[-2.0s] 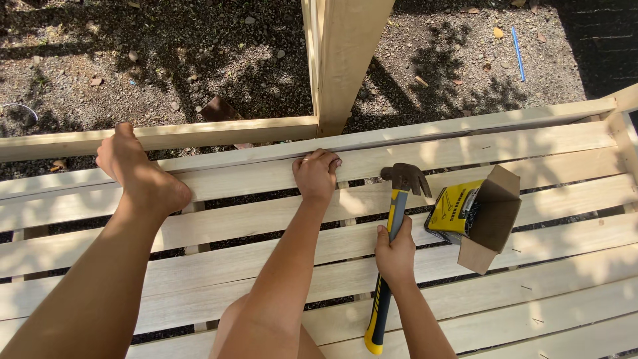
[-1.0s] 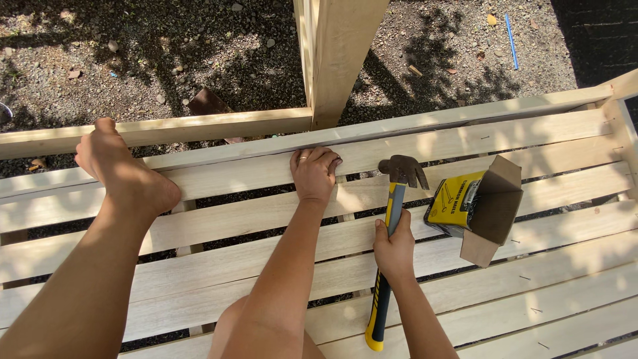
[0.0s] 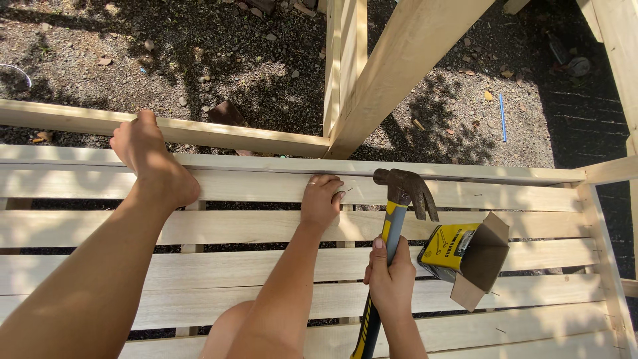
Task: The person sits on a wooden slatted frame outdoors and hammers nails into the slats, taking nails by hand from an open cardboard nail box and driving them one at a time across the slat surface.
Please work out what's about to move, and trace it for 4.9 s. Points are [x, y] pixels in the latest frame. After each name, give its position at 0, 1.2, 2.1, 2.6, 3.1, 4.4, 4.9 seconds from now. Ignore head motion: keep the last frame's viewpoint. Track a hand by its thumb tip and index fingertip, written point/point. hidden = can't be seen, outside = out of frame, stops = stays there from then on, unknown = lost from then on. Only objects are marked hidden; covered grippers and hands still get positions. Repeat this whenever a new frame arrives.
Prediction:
claw hammer with yellow and black handle: [391, 242] [411, 299] [445, 309] [448, 310] [449, 309] [378, 291] [365, 296]
small steel nail: hidden hidden hidden hidden hidden [304, 219] [318, 229]
left hand: [340, 192]/[342, 186] [355, 209]/[355, 202] [440, 266]/[441, 259] [441, 263]/[442, 257] [458, 253]/[463, 244] [310, 209]/[307, 209] [324, 218]/[321, 215]
right hand: [376, 239]/[376, 247] [402, 285]/[399, 295] [443, 300]/[442, 307] [445, 300]/[445, 306] [452, 288]/[454, 295] [367, 266]/[369, 277] [359, 263]/[363, 273]

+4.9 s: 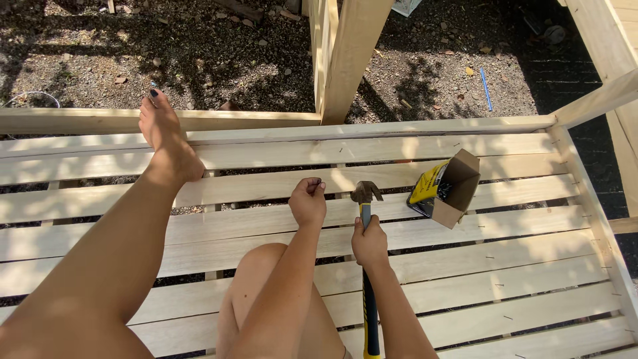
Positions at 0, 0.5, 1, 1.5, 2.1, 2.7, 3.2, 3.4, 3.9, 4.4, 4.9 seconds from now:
claw hammer with yellow and black handle: [367, 244] [369, 241] [368, 245] [368, 245] [373, 242] [377, 228] [374, 224] [372, 225] [411, 262] stops
small steel nail: [317, 183] [335, 172] [340, 175] [339, 178] [345, 180] [344, 186] stops
left hand: [323, 179]/[320, 177] [342, 170]/[338, 169] [344, 179]/[339, 179] [342, 181]/[338, 182] [348, 184]/[345, 183] [335, 183]/[337, 172] [326, 185]/[333, 169] [322, 185]/[330, 170] [419, 202]/[432, 198] [435, 210]/[434, 205] [432, 211]/[432, 210]
right hand: [358, 216]/[363, 226] [359, 226]/[365, 232] [358, 227]/[363, 232] [357, 227]/[362, 232] [361, 224]/[367, 229] [368, 209]/[372, 219] [363, 207]/[369, 217] [360, 205]/[365, 213] [406, 249]/[408, 257] [383, 267]/[404, 248] [381, 266]/[399, 251]

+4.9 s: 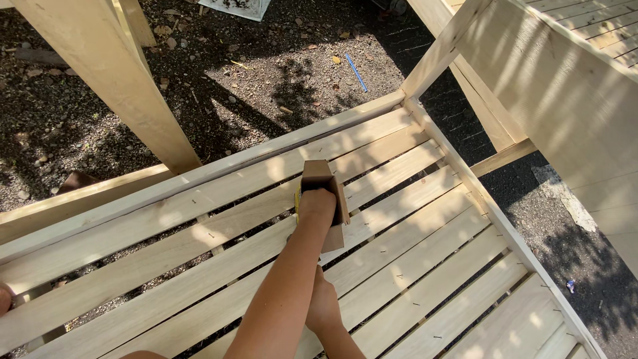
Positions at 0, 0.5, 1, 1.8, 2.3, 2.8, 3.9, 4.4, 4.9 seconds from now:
claw hammer with yellow and black handle: [317, 276] [316, 279] [312, 282] [319, 271] [322, 271] [326, 268] [297, 271] [297, 283] [298, 279]
small steel nail: hidden hidden hidden [217, 276] [239, 276] [184, 247] [211, 252] [222, 253] [226, 251]
left hand: [323, 210]/[324, 208] [322, 212]/[324, 212] [328, 205]/[328, 193] [216, 261]/[222, 256] [246, 275]/[246, 273] [188, 246]/[186, 247] [218, 252]/[211, 241] [226, 253]/[225, 253] [231, 248]/[229, 248]
right hand: [288, 288]/[304, 262] [287, 287]/[307, 265] [302, 277]/[308, 278] [306, 257]/[315, 263] [310, 258]/[317, 263] [311, 255]/[319, 261] [281, 262]/[291, 268] stops

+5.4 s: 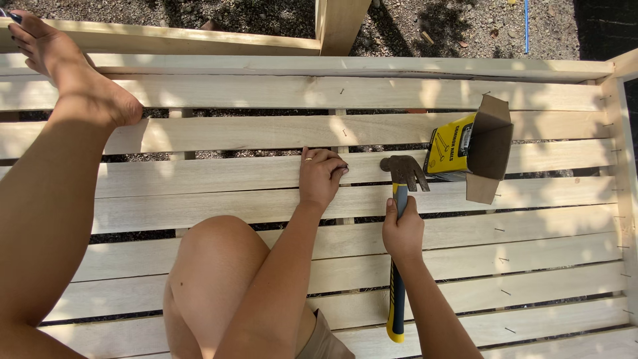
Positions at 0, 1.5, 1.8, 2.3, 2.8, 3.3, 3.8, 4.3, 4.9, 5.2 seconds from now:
claw hammer with yellow and black handle: [401, 221] [379, 214] [406, 214] [388, 220] [395, 219] [405, 220] [435, 228] [424, 241] [426, 257] [425, 253]
left hand: [346, 168]/[345, 167] [321, 142]/[306, 114] [324, 150]/[306, 117] [322, 150]/[305, 114] [324, 150]/[306, 115] [324, 150]/[306, 115] [318, 156]/[301, 121] [456, 157]/[462, 155] [437, 165]/[438, 164] [452, 162]/[453, 161]
right hand: [390, 201]/[394, 210] [367, 190]/[369, 204] [416, 185]/[402, 195] [395, 190]/[380, 200] [396, 187]/[389, 201] [393, 196]/[397, 210] [409, 215]/[429, 209] [394, 223]/[411, 215] [390, 230]/[408, 220] [390, 227]/[408, 219]

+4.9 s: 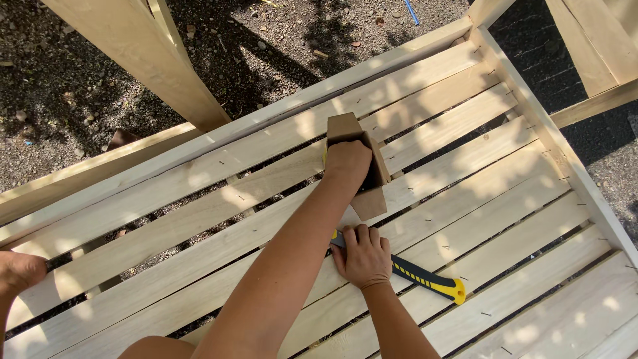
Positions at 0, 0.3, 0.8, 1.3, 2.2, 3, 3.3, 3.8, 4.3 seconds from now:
claw hammer with yellow and black handle: [377, 257] [375, 254] [374, 248] [374, 237] stops
small steel nail: hidden hidden [266, 204] [266, 248] [267, 243] [264, 239] [267, 244] [267, 246] [271, 248]
left hand: [355, 165]/[357, 163] [357, 160]/[358, 159] [272, 209]/[269, 207] [269, 246]/[270, 245] [269, 244]/[270, 243] [273, 238]/[272, 228] [274, 243]/[273, 239] [274, 244]/[275, 242] [280, 246]/[277, 242]
right hand: [334, 245]/[347, 229] [333, 243]/[347, 228] [335, 238]/[348, 225] [338, 228]/[353, 216] stops

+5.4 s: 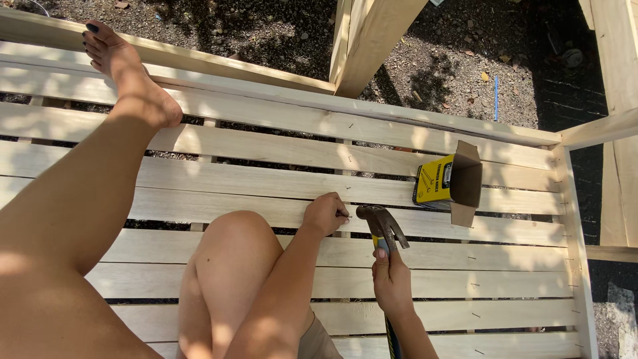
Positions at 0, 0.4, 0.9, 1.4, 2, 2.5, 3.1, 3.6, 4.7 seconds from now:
claw hammer with yellow and black handle: [386, 274] [375, 266] [382, 273] [367, 277] [421, 278] [414, 292] [414, 296] [413, 293] [416, 275]
left hand: [348, 222]/[347, 218] [325, 215]/[314, 183] [325, 212]/[313, 180] [324, 212]/[312, 180] [318, 215]/[310, 184] [448, 219]/[463, 210] [427, 204]/[426, 200] [430, 199]/[427, 200] [314, 236]/[311, 233]
right hand: [381, 249]/[375, 263] [374, 244]/[365, 255] [383, 250]/[371, 258] [363, 250]/[362, 255] [403, 247]/[419, 248] [393, 253]/[412, 253] [390, 261]/[407, 258] [390, 259]/[407, 257] [397, 246]/[412, 248]

